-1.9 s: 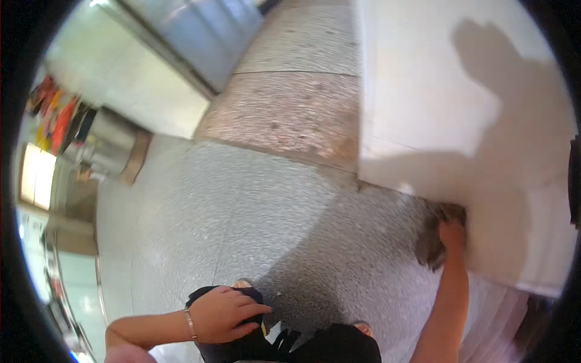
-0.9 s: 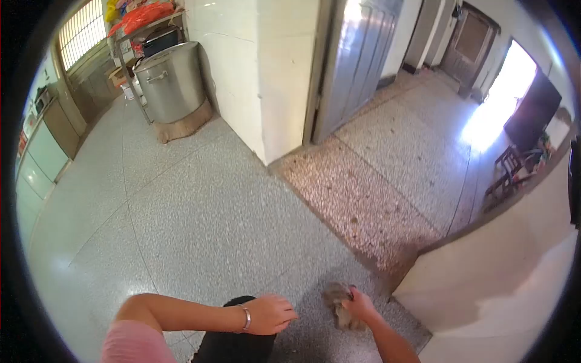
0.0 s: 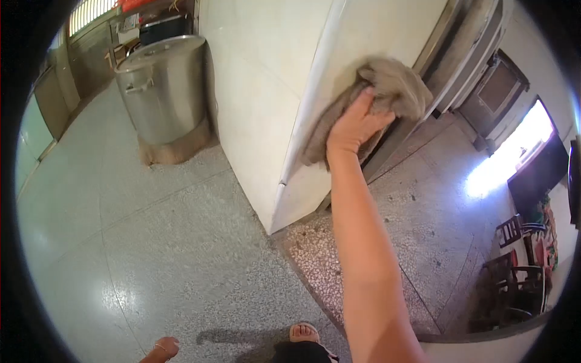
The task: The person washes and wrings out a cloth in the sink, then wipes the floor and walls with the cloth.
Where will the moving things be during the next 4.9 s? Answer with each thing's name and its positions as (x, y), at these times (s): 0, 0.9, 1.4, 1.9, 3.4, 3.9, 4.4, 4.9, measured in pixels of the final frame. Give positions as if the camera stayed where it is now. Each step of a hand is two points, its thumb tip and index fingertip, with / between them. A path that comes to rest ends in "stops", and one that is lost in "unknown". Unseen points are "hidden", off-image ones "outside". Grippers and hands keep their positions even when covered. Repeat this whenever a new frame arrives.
gray-brown cloth: (372, 98) (319, 209) (308, 219) (358, 180) (340, 224) (329, 225) (301, 254) (287, 236)
left hand: (177, 346)/(179, 343) (229, 355)/(229, 349) (226, 352)/(224, 345) (233, 348)/(233, 343) (243, 353)/(242, 347) (232, 352)/(231, 344) (238, 352)/(237, 345) outside/(235, 355)
right hand: (361, 96)/(387, 108) (327, 198)/(327, 207) (324, 211)/(317, 216) (377, 157)/(377, 156) (321, 225)/(329, 223) (306, 223)/(314, 222) (284, 271)/(286, 264) (280, 225)/(283, 223)

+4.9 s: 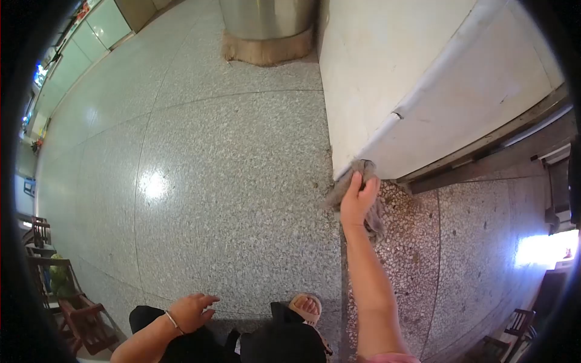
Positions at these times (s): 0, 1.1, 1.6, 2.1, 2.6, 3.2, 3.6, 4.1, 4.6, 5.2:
gray-brown cloth: (359, 192) (347, 195) (356, 194) (377, 191) (366, 173) (380, 167) (400, 150) (456, 150) (445, 165) (448, 155)
left hand: (212, 312)/(216, 301) (183, 316)/(193, 313) (191, 317)/(201, 319) (241, 297)/(249, 282) outside outside outside outside outside outside
right hand: (357, 174)/(362, 174) (366, 176)/(371, 174) (387, 172)/(390, 175) (408, 163)/(409, 159) (416, 144)/(424, 141) (428, 146)/(429, 145) (456, 120)/(457, 122) (502, 111)/(501, 113) (507, 111)/(506, 111) (506, 103)/(505, 97)

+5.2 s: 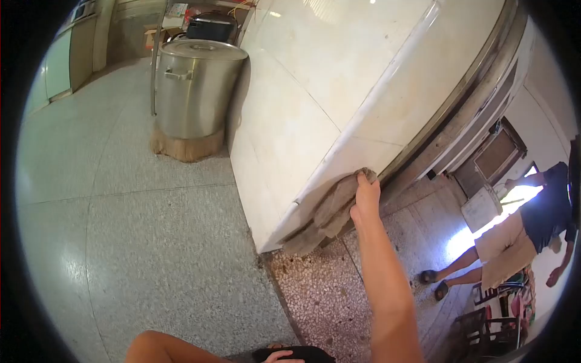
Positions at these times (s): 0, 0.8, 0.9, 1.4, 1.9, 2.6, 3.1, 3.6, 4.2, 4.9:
gray-brown cloth: (331, 214) (334, 214) (333, 218) (332, 220) (336, 214) (325, 170) (362, 116) (305, 165) (268, 250) (266, 218)
right hand: (363, 173)/(363, 168) (362, 175)/(364, 170) (362, 177)/(365, 172) (362, 176)/(366, 173) (366, 175)/(372, 173) (354, 115)/(365, 116) (389, 49)/(400, 53) (327, 133)/(349, 123) (263, 261)/(262, 248) (267, 224)/(274, 210)

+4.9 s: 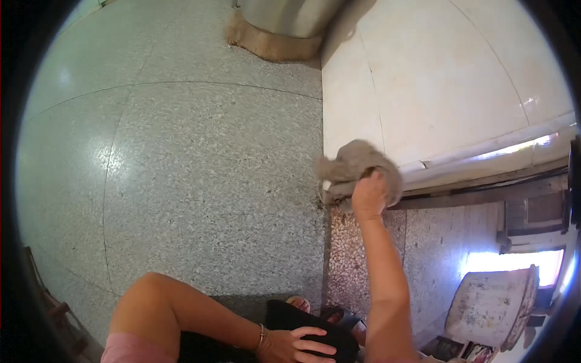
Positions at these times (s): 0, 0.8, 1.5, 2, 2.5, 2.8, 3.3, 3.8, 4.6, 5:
gray-brown cloth: (358, 172) (325, 180) (313, 176) (315, 183) (315, 190) (337, 194) (357, 202) (337, 203) (378, 70) (446, 24)
left hand: outside outside (285, 353)/(308, 345) outside/(272, 358) (293, 326)/(318, 320) (301, 333)/(330, 328) (314, 332)/(344, 326) (303, 340)/(335, 333) (265, 352)/(286, 344) (273, 348)/(295, 339)
right hand: (356, 180)/(370, 167) (329, 192)/(331, 175) (316, 193)/(317, 186) (323, 215)/(335, 209) (332, 205)/(351, 197) (396, 183)/(394, 189) (417, 195)/(414, 198) (332, 192)/(339, 195) (459, 39)/(443, 30) unknown

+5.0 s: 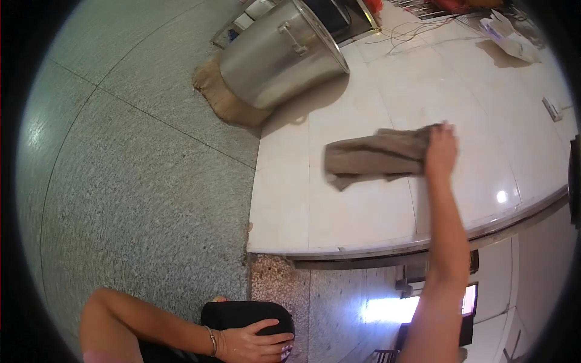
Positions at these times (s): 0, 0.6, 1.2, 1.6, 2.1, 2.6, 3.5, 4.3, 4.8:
gray-brown cloth: (381, 155) (374, 209) (433, 227) (391, 239) (270, 216) (317, 156) (241, 211) (292, 202) (289, 175)
left hand: outside/(286, 354) (260, 362)/(276, 352) outside/(274, 356) outside/(277, 360) outside (280, 360)/(296, 350) (261, 298)/(272, 281) (303, 224)/(304, 201) unknown
right hand: (432, 137)/(435, 128) (429, 203)/(427, 192) (487, 217)/(489, 204) (435, 226)/(437, 219) (307, 219)/(313, 207) (339, 152)/(344, 140) (239, 241)/(237, 234) (319, 282)/(327, 276) unknown

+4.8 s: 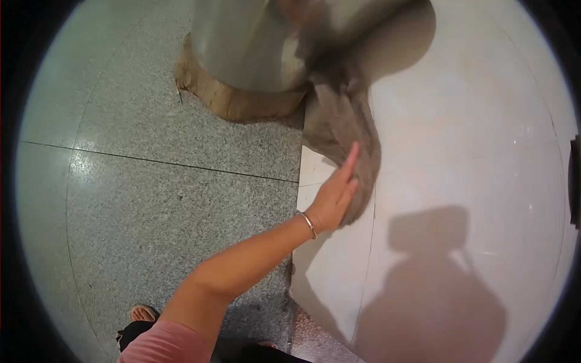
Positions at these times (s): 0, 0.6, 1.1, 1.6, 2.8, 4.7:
gray-brown cloth: (333, 231) (330, 168) (367, 241) (401, 224) (291, 205) hidden

